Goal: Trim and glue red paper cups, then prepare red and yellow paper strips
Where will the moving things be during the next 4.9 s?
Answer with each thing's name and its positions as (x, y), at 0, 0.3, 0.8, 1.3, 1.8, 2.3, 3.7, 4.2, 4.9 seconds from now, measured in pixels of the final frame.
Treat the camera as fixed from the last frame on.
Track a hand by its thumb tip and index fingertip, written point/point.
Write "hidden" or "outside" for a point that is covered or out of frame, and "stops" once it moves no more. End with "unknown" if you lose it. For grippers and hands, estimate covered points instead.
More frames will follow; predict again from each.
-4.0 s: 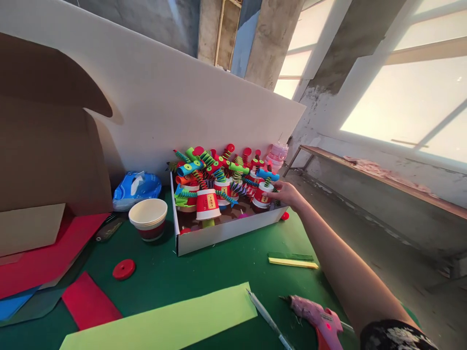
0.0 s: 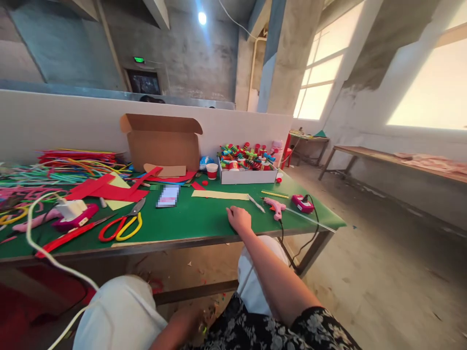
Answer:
right hand: (229, 210)/(230, 216) (229, 209)/(230, 216) (224, 208)/(225, 214) (206, 203)/(208, 209) (210, 200)/(210, 208) (218, 208)/(217, 214) (187, 211)/(191, 220) (184, 217)/(190, 224) (192, 215)/(195, 222)

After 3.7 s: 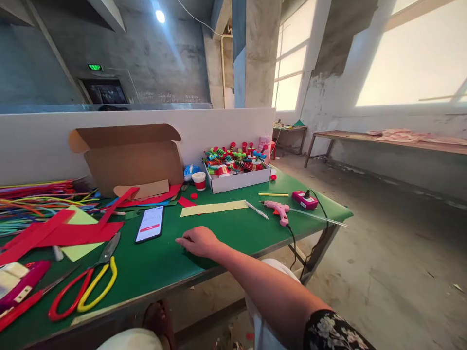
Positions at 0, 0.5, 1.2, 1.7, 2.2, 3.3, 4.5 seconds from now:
brown cardboard scrap with curved cutouts: hidden hidden hidden (145, 198) (144, 164) (213, 242) (207, 239)
right hand: (176, 241)/(184, 249) (174, 249)/(183, 256) (184, 246)/(189, 253) (191, 249)/(196, 255) (198, 225)/(205, 235) (214, 227)/(208, 220) (220, 229)/(216, 225)

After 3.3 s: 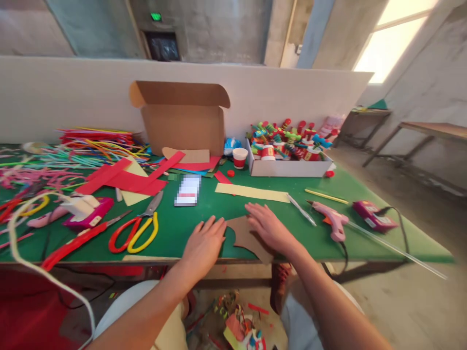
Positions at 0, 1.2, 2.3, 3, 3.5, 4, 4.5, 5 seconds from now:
brown cardboard scrap with curved cutouts: (246, 236) (240, 232) (232, 227) (234, 234) stops
red and white paper cup: (239, 156) (239, 156) (239, 156) hidden hidden (242, 142) (233, 174) (225, 219)
left hand: (219, 235)/(226, 225) (220, 224)/(216, 233) (227, 228)/(225, 208) (234, 239)/(231, 218) (233, 240)/(231, 219) (232, 239)/(231, 218) (225, 221)/(227, 207) (225, 219)/(217, 194)
right hand: (249, 219)/(243, 208) (255, 223)/(251, 216) (230, 239)/(228, 220) unknown

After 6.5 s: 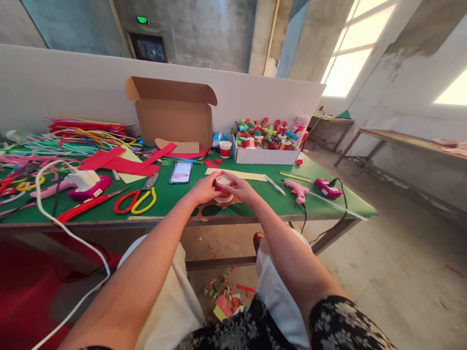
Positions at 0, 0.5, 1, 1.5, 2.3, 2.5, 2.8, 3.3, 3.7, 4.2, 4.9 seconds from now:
white pen: (275, 185) (275, 185) (275, 185) (275, 185) (256, 178) (254, 174) (260, 173) (251, 176) (248, 180) stops
left hand: (226, 193)/(225, 174) (218, 178)/(220, 169) (218, 184)/(229, 184) (214, 189)/(228, 187) stops
right hand: (220, 185)/(218, 171) (222, 186)/(219, 173) (222, 187)/(222, 174) (244, 178)/(242, 170) (261, 174)/(260, 174) (263, 172)/(262, 172) (274, 162)/(269, 165) (250, 167)/(249, 174) (240, 178)/(245, 182) (237, 180)/(243, 183) (240, 183)/(245, 188)

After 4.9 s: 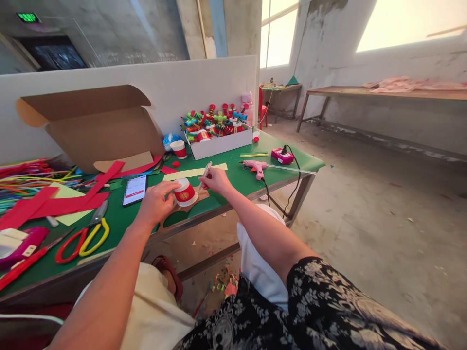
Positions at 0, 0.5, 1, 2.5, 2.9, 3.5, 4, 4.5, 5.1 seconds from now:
white pen: (204, 176) (203, 182) (203, 182) (189, 169) (184, 173) (161, 167) (154, 170) (165, 161) (174, 157)
left hand: (171, 194)/(183, 187) (172, 194)/(184, 187) (173, 194)/(185, 187) (173, 194)/(185, 186) (167, 187)/(179, 180) (163, 168)/(167, 165) (161, 163)/(161, 167) (169, 152)/(167, 154) (175, 156)/(174, 160)
right hand: (198, 178)/(203, 181) (199, 183)/(202, 188) (199, 186)/(203, 192) (189, 161)/(190, 166) (188, 178)/(183, 178) (182, 178)/(177, 164) (181, 184)/(180, 186) (176, 189)/(180, 189) (179, 168)/(179, 177)

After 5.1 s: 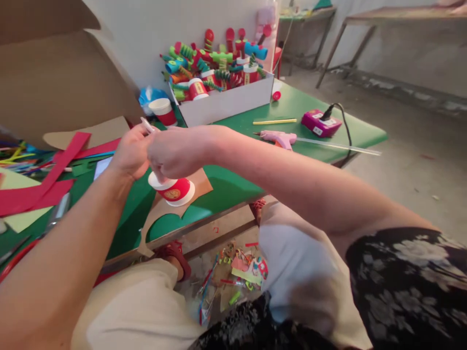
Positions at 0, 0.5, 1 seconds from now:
right hand: (163, 149)/(165, 162) (137, 129)/(154, 152) (171, 172)/(177, 183)

